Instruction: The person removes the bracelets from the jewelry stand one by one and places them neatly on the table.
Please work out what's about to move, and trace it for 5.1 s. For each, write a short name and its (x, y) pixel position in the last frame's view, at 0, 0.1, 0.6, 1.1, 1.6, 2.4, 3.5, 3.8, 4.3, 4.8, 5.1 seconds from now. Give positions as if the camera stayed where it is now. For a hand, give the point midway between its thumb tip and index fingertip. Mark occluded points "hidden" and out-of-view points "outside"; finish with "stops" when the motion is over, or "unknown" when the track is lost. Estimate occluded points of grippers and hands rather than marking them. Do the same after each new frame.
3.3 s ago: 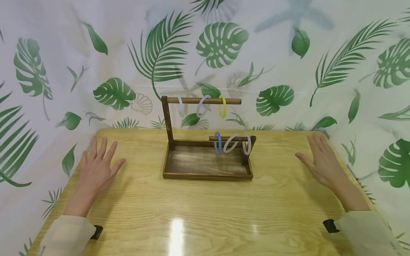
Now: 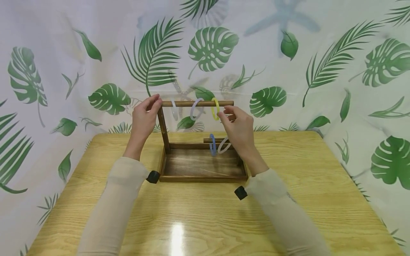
yellow bracelet: (215, 109) (216, 108) (217, 108) (217, 108) (216, 108) (216, 109) (222, 109) (224, 110) (227, 110) (235, 111) (243, 112)
right hand: (225, 112) (224, 112) (220, 112) (219, 111) (219, 112) (221, 113) (228, 112) (230, 112) (233, 112) (241, 113) (249, 114)

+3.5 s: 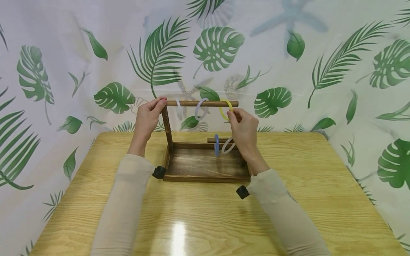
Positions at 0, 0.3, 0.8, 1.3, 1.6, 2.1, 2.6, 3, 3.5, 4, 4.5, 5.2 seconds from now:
yellow bracelet: (226, 110) (228, 110) (231, 111) (240, 111) (248, 112) (263, 116) (272, 126) (280, 133) (284, 140) (282, 148) (273, 156) (262, 163)
right hand: (233, 113) (235, 112) (238, 112) (246, 113) (254, 114) (268, 118) (277, 128) (284, 134) (287, 141) (284, 147) (276, 156) (267, 162)

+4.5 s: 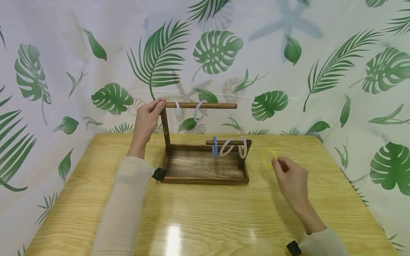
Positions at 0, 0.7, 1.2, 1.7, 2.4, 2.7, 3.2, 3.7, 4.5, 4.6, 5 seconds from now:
yellow bracelet: (270, 158) (260, 165) (251, 169) (241, 174) (225, 178) (217, 180) (205, 185) (199, 188) (202, 190) (203, 191) (206, 194)
right hand: (273, 158) (265, 164) (257, 168) (246, 172) (231, 177) (224, 179) (214, 184) (209, 185) (212, 185) (213, 185) (216, 187)

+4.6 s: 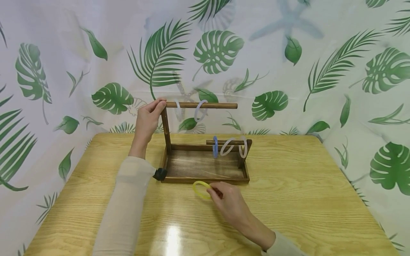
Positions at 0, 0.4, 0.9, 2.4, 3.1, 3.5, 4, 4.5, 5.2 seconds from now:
yellow bracelet: (203, 191) (206, 194) (207, 196) (209, 200) stops
right hand: (213, 185) (216, 187) (218, 190) (219, 187) (219, 187) (219, 187) (220, 186) (222, 181) (223, 154)

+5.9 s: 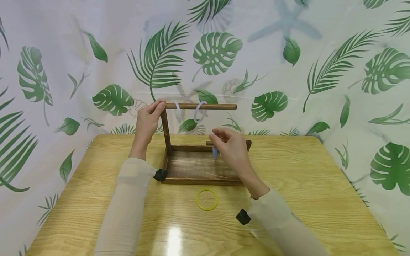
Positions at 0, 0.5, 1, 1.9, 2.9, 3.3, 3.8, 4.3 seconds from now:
pale lavender bracelet: (201, 112) (201, 112) (201, 112) (201, 112) (200, 112) (202, 112) (205, 113) (209, 113)
right hand: (216, 133) (211, 127) (208, 122) (203, 119) (200, 118) (204, 118) (208, 118) (213, 118)

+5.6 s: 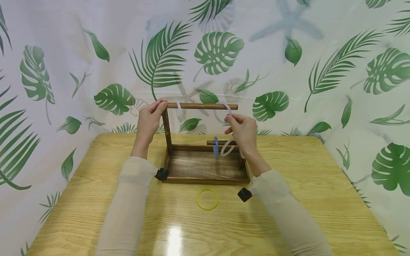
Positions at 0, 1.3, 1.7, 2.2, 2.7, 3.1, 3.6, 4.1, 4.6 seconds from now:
pale lavender bracelet: (227, 113) (232, 114) (233, 115) (242, 114) (252, 117) (264, 122) (275, 128) (280, 136) (281, 145)
right hand: (230, 118) (241, 117) (243, 116) (250, 117) (259, 120) (270, 124) (281, 129) (286, 138) (287, 145)

